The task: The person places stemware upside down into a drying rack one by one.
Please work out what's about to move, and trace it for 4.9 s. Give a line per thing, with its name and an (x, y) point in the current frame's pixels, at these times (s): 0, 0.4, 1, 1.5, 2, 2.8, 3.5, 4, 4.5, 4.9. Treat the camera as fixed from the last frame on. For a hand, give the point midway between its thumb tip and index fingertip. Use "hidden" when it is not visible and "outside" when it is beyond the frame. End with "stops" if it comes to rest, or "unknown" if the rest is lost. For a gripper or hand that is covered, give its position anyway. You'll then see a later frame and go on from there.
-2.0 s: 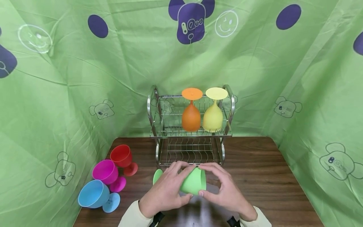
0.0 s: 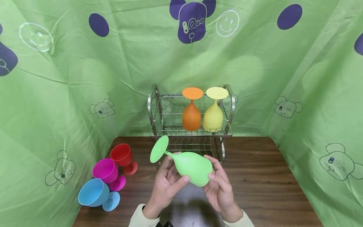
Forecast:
green plastic goblet: (188, 165) (189, 164) (175, 141) (167, 118) (169, 112) (172, 115) stops
left hand: (183, 168) (185, 165) (172, 141) (163, 117) (167, 109) (169, 111) (169, 112) (165, 115) (134, 142) (104, 163)
right hand: (205, 167) (206, 165) (217, 157) (223, 151) stops

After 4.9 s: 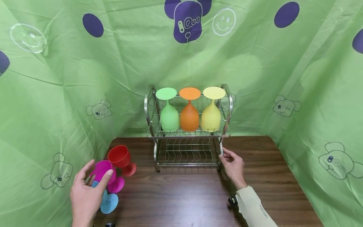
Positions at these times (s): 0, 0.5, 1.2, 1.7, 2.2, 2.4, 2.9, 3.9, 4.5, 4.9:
blue plastic goblet: (103, 198) (103, 198) (103, 198) (94, 194) (96, 193) (96, 192) (104, 187) (174, 177) (186, 183) (186, 184)
left hand: (100, 165) (88, 179) (79, 194) (88, 199) (90, 200) (89, 199) (103, 191) (180, 179) (193, 185) (195, 185)
right hand: (221, 153) (222, 154) (221, 153) (221, 153) (221, 153) (222, 153) (221, 155) (207, 168) (198, 181) (199, 182)

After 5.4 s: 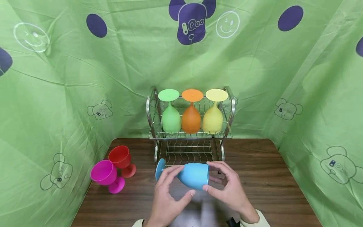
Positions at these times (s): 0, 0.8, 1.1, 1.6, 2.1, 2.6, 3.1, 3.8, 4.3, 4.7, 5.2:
blue plastic goblet: (189, 175) (178, 172) (180, 171) (182, 168) (192, 161) (198, 156) (203, 154) (207, 154) stops
left hand: (189, 180) (174, 173) (175, 171) (179, 169) (189, 164) (196, 157) (202, 154) (206, 155) (207, 155) (202, 156) (179, 167)
right hand: (205, 176) (197, 174) (198, 172) (209, 166) (221, 157) stops

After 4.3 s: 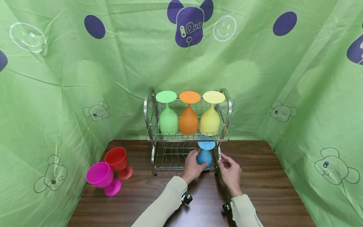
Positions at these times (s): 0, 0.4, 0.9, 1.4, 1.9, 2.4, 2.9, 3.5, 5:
magenta plastic goblet: (103, 177) (103, 177) (103, 177) (103, 177) (103, 177) (102, 178) (102, 176) (100, 178) (171, 179)
left hand: (204, 156) (199, 158) (176, 169) (129, 176) (95, 185) (93, 181) (97, 178) (94, 180) (175, 181)
right hand: (220, 158) (220, 158) (220, 159) (220, 158) (220, 159) (220, 159) (219, 159) (219, 159) (201, 172)

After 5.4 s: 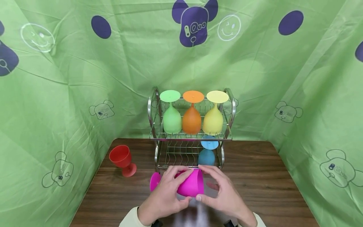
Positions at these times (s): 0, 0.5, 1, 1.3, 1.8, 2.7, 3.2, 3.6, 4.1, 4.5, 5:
magenta plastic goblet: (187, 183) (187, 184) (187, 166) (185, 163) (185, 167) (180, 161) (178, 158) (182, 156) (186, 155) stops
left hand: (192, 186) (194, 187) (183, 173) (176, 171) (178, 167) (176, 162) (176, 159) (180, 157) (186, 155) stops
right hand: (197, 182) (194, 184) (200, 167) (202, 166) (202, 168) (218, 164) (223, 160) stops

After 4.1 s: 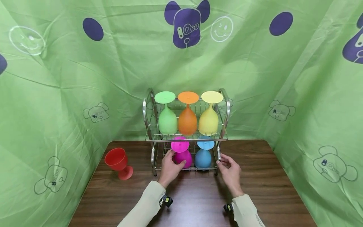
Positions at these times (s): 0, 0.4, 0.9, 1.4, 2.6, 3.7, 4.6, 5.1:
red plastic goblet: (118, 162) (118, 162) (118, 162) (118, 162) (118, 162) (118, 162) (124, 163) (143, 169)
left hand: (182, 156) (184, 156) (184, 156) (182, 157) (120, 171) (113, 162) (120, 164) (141, 170)

